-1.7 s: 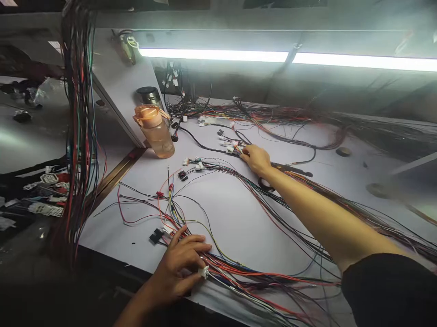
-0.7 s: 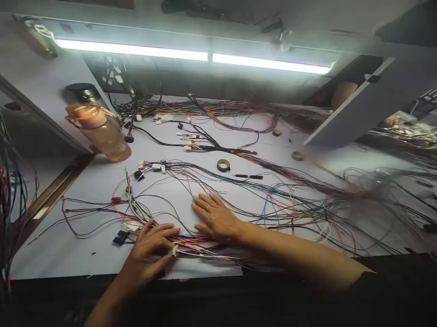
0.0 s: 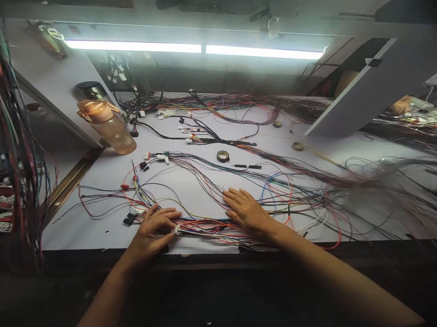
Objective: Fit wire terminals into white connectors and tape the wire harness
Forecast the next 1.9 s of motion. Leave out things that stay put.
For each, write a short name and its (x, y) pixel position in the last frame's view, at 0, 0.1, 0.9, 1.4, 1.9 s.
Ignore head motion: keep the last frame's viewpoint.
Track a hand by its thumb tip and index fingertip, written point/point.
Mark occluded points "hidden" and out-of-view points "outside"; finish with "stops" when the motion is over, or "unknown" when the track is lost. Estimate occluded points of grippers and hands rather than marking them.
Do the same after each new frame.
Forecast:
multicoloured wire bundle with white connectors: (205, 227) (203, 228) (197, 238) (186, 244) (188, 251)
left hand: (199, 237)/(198, 235) (198, 237)/(198, 236) (198, 241)/(199, 238) (187, 252)/(187, 246) (169, 269)/(172, 263)
right hand: (252, 215)/(246, 202) (250, 206)/(245, 195) (229, 204)/(225, 193) (236, 244)/(225, 229) (236, 258)/(234, 256)

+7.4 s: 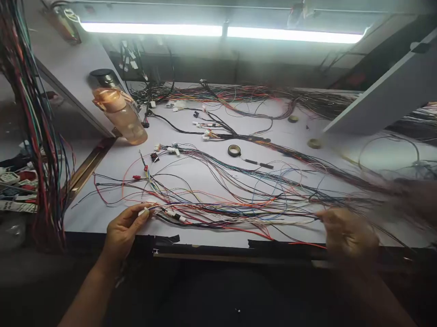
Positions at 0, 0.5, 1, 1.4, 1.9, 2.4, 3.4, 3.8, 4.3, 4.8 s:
multicoloured wire bundle with white connectors: (212, 216) (211, 223) (201, 225) (197, 229) (196, 232) (198, 229) (200, 230) (199, 230) (191, 231) (195, 231)
left hand: (174, 218)/(173, 211) (174, 221)/(174, 214) (171, 224)/(173, 216) (173, 226)/(177, 218) (177, 229)/(181, 220) stops

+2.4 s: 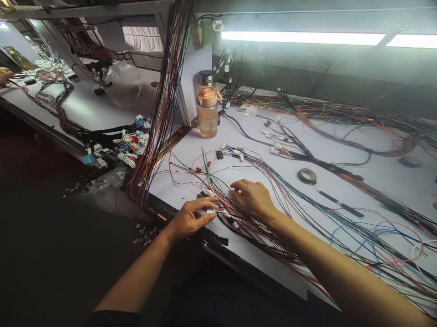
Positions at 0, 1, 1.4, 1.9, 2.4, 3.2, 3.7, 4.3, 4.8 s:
multicoloured wire bundle with white connectors: (254, 229) (253, 229) (252, 229) (253, 228) (254, 230) (255, 227) (258, 229) (265, 226) (267, 224)
right hand: (258, 195)/(256, 193) (231, 159)/(233, 158) (226, 153)/(228, 153) (222, 152)/(224, 154) (229, 153)/(225, 147) (264, 190)/(265, 193) (277, 191)/(276, 192) (282, 196)/(282, 201) (305, 186)/(299, 191)

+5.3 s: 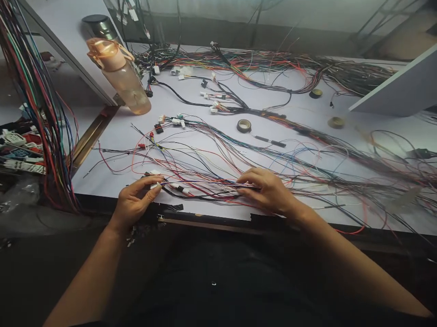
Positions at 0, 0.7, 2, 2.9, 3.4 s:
multicoloured wire bundle with white connectors: (212, 186) (207, 189) (208, 185) (207, 186) (204, 179)
left hand: (185, 194)/(186, 186) (171, 182)/(173, 176) (172, 161)/(176, 156) (174, 161)/(178, 157) (175, 162)/(179, 157)
right hand: (264, 193)/(263, 188) (264, 194)/(264, 191) (242, 153)/(240, 150) (211, 140)/(208, 142) (221, 153)/(209, 148)

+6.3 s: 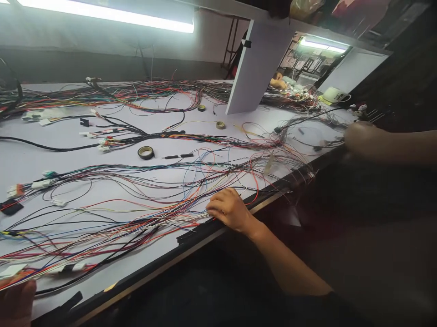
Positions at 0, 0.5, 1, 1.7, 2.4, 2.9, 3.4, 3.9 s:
multicoloured wire bundle with white connectors: (123, 240) (114, 249) (67, 293) (72, 308) (73, 298) (54, 302) (73, 299) (87, 289)
right hand: (234, 216)/(234, 214) (227, 203)/(228, 204) (139, 212)/(147, 211) (81, 287)/(82, 281) (101, 257)/(97, 260) (96, 254)/(99, 256) (128, 244)/(133, 236) (129, 240)/(134, 237)

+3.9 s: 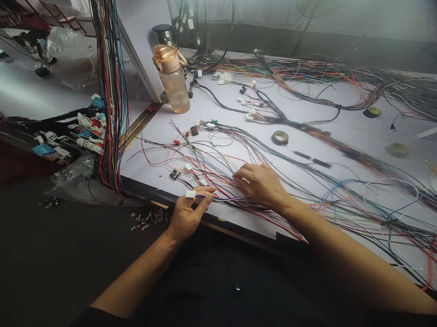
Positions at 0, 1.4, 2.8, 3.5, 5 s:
multicoloured wire bundle with white connectors: (236, 195) (252, 191) (259, 181) (256, 181) (259, 186)
left hand: (237, 203)/(239, 202) (250, 200)/(252, 199) (270, 167)/(265, 172) (265, 157)/(260, 164) (279, 169)/(274, 175)
right hand: (261, 184)/(260, 184) (288, 182)/(286, 182) (298, 198)/(293, 198) (292, 201)/(291, 206) (289, 200)/(290, 205)

